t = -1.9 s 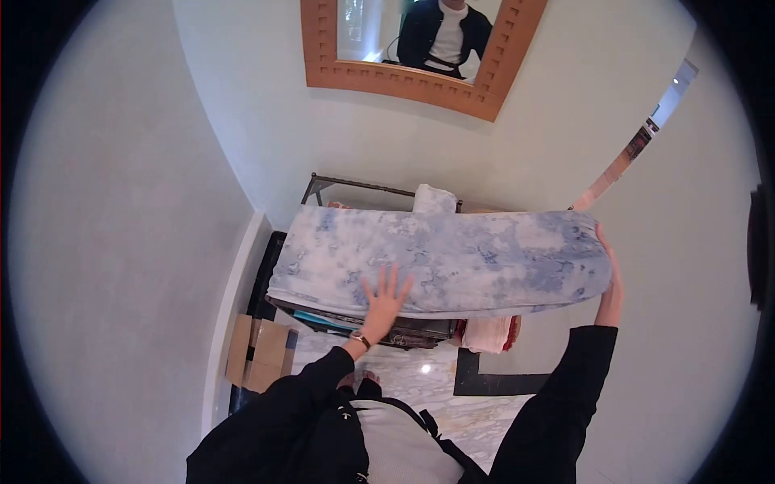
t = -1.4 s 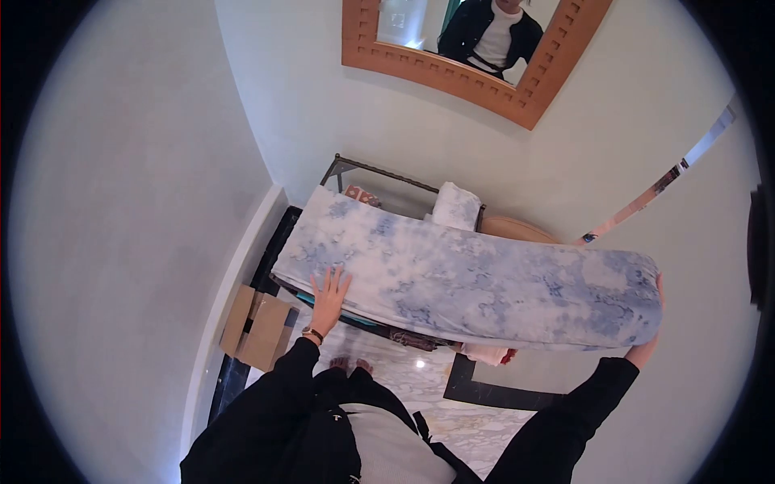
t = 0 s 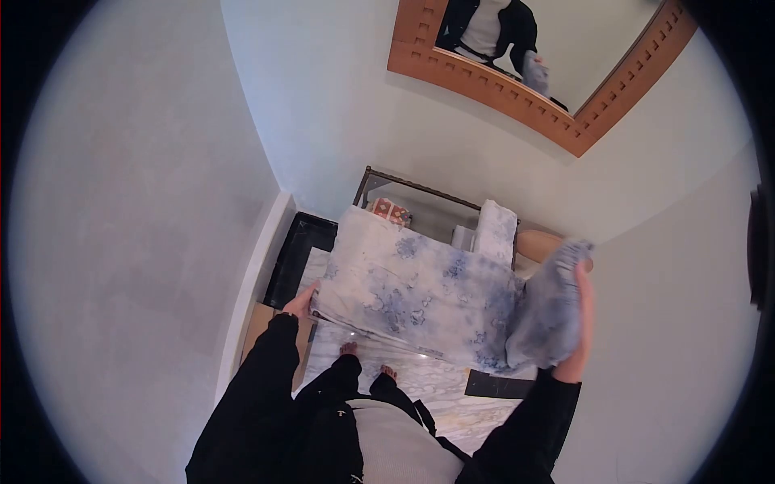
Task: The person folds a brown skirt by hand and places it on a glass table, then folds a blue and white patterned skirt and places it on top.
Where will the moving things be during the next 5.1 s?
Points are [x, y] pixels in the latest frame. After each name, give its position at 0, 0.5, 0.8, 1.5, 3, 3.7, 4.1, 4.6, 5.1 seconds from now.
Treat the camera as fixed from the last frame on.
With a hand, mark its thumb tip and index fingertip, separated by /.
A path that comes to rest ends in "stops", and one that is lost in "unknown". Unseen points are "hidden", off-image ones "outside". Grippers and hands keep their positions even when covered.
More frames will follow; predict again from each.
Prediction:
blue and white patterned skirt: [466, 305] [411, 281] [403, 278] [403, 281] [496, 260] [429, 329] [443, 312] [438, 302] [433, 299]
left hand: [317, 286]/[325, 289] [299, 298]/[300, 277] [300, 286]/[309, 278] [311, 290]/[318, 282] [326, 219]/[334, 204] [323, 345]/[331, 339] [329, 290]/[333, 286] [354, 248]/[350, 250] [418, 320]/[421, 296]
right hand: [577, 269]/[560, 259] [357, 241]/[358, 241] [324, 249]/[346, 238] [444, 326]/[453, 315] [614, 291]/[608, 285] [506, 383]/[505, 379] [538, 339]/[528, 335] [528, 311]/[520, 309] [503, 328]/[509, 326]

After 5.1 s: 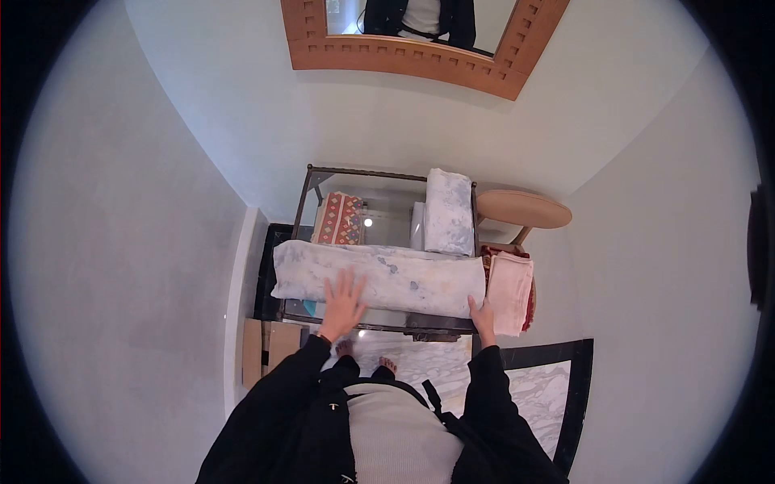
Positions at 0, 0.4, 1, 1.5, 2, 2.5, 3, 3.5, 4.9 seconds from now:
blue and white patterned skirt: [380, 278] [379, 278] [373, 273] [325, 272] [349, 287] [377, 312] [458, 283] [467, 203] [457, 272]
left hand: [363, 301]/[360, 275] [378, 315]/[379, 289] [385, 315]/[374, 283] [380, 322]/[374, 312] [384, 330]/[390, 322] [384, 381]/[391, 384] [423, 316]/[412, 290] [453, 227]/[449, 232] [438, 286]/[443, 294]
right hand: [470, 296]/[479, 293] [471, 300]/[486, 298] [455, 258]/[452, 250] [296, 296]/[296, 271] [403, 294]/[384, 293] unknown

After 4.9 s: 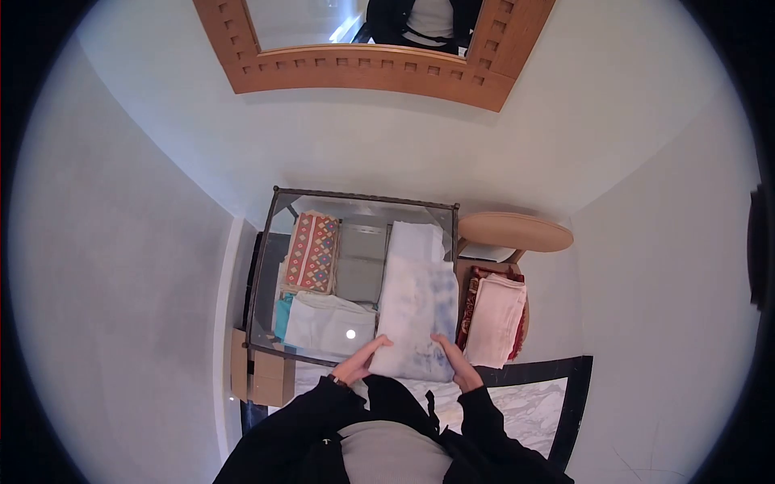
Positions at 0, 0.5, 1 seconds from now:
blue and white patterned skirt: [418, 319] [391, 403] [346, 461]
left hand: [390, 337]/[401, 342] [369, 423]/[380, 419] outside/[331, 462]
right hand: [434, 335]/[425, 338] [412, 409]/[401, 410] [365, 463]/[362, 461]

